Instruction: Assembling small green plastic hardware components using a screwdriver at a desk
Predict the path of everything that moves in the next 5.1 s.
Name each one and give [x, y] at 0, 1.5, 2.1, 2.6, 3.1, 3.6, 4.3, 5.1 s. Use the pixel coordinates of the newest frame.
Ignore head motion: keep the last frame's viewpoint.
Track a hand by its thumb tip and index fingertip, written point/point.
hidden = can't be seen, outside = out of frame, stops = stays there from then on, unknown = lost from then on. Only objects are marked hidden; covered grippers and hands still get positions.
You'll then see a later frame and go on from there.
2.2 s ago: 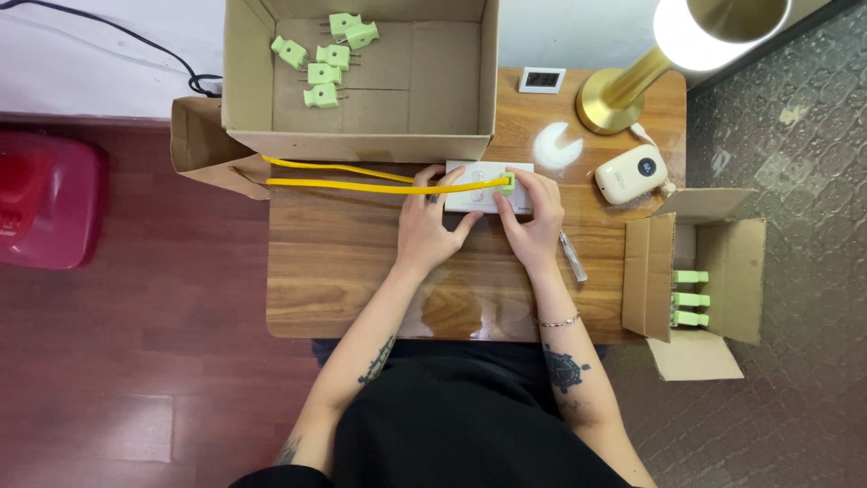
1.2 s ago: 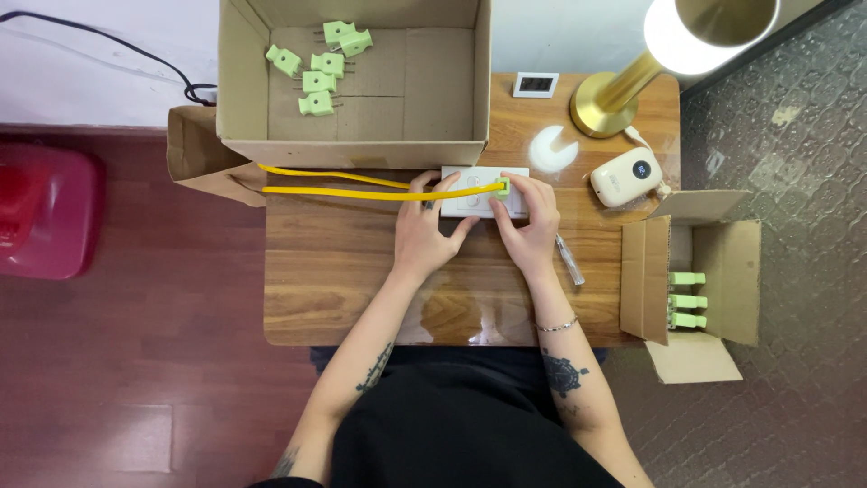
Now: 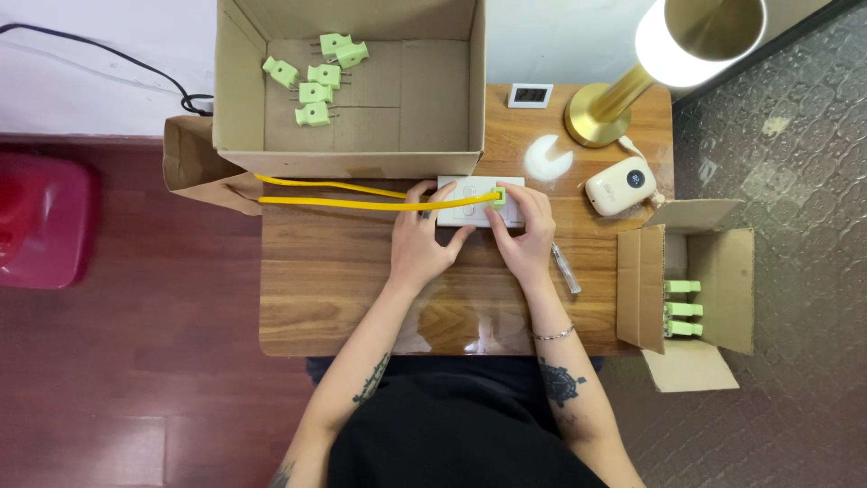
green two-pin plug: [497, 198] [496, 198] [496, 198] [495, 198] [497, 199] [497, 200] [503, 213] [477, 277]
yellow cable: [322, 203] [322, 203] [322, 203] [322, 203] [322, 203] [322, 203] [326, 207] [316, 230]
clear-handled screwdriver: [564, 267] [564, 267] [564, 267] [564, 267] [564, 267] [564, 267] [564, 267] [551, 245]
left hand: [471, 230]/[453, 184] [472, 228]/[470, 197] [473, 227]/[469, 206] [473, 228]/[472, 210] [472, 228]/[457, 188] [472, 229]/[453, 186] [470, 239]/[456, 208] [480, 287]/[475, 269]
right hand: [488, 208]/[500, 186] [488, 208]/[499, 188] [488, 208]/[499, 188] [487, 208]/[499, 188] [491, 210]/[493, 183] [495, 207]/[488, 188] [501, 219]/[502, 195] [543, 273]/[551, 259]

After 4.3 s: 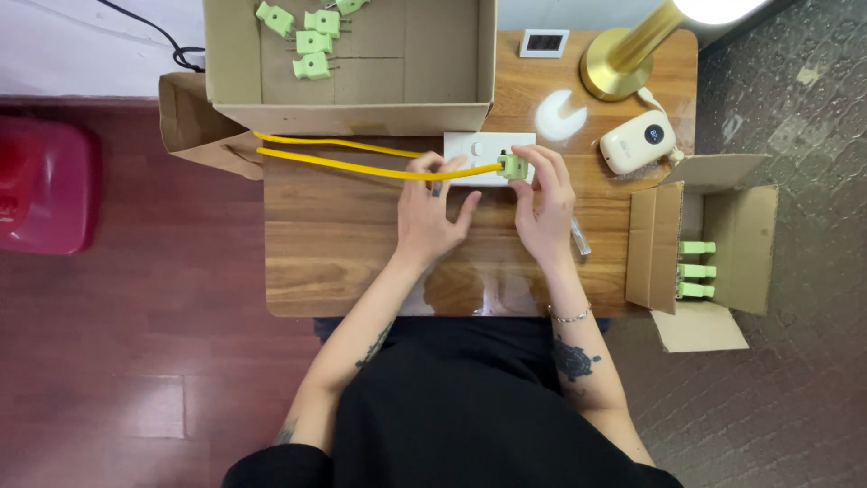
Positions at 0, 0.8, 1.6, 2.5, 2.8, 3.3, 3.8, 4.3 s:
green two-pin plug: [513, 167] [485, 236] [481, 235] stops
yellow cable: [328, 163] [319, 188] stops
clear-handled screwdriver: [580, 237] [563, 201] [566, 231] [508, 222] [507, 219] [501, 236] stops
left hand: [478, 196]/[463, 163] [488, 246]/[483, 227] stops
right hand: [511, 174]/[513, 147] [554, 232]/[563, 217] [548, 224]/[560, 222] [492, 216]/[522, 229] [489, 220]/[515, 228] [479, 247]/[501, 225] [495, 239]/[495, 211] [508, 240]/[484, 217]

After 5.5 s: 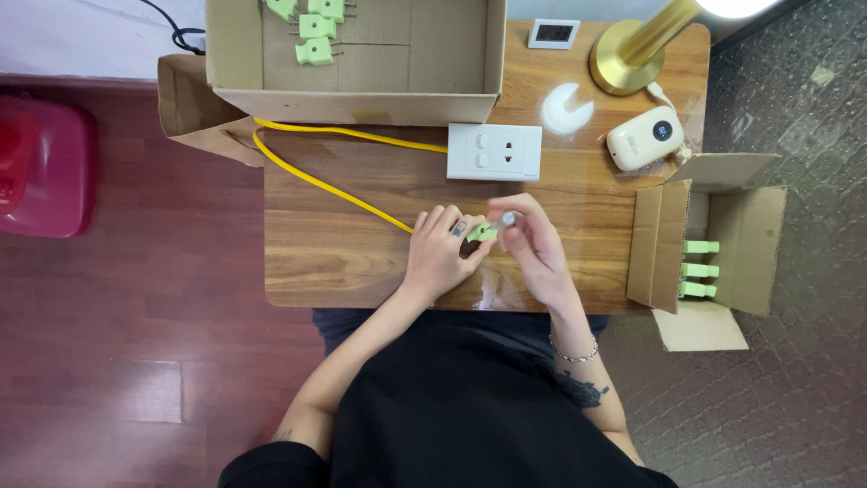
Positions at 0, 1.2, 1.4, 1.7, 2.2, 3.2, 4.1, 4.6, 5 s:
clear-handled screwdriver: [503, 222] [509, 231] [509, 227] [507, 231] [507, 232] [570, 198] stops
left hand: [488, 241]/[480, 224] [490, 241]/[480, 222] [491, 241]/[480, 222] [491, 241]/[481, 222] [491, 242]/[481, 222] [488, 241]/[482, 220] [480, 251]/[481, 229] [478, 256]/[480, 227] [460, 243]/[456, 241]
right hand: [506, 227]/[493, 202] [506, 234]/[498, 224] [516, 230]/[495, 211] [495, 238]/[503, 221] [501, 234]/[505, 219] [567, 224]/[574, 215] [515, 229]/[513, 218] [490, 252]/[490, 234] [488, 255]/[485, 231]

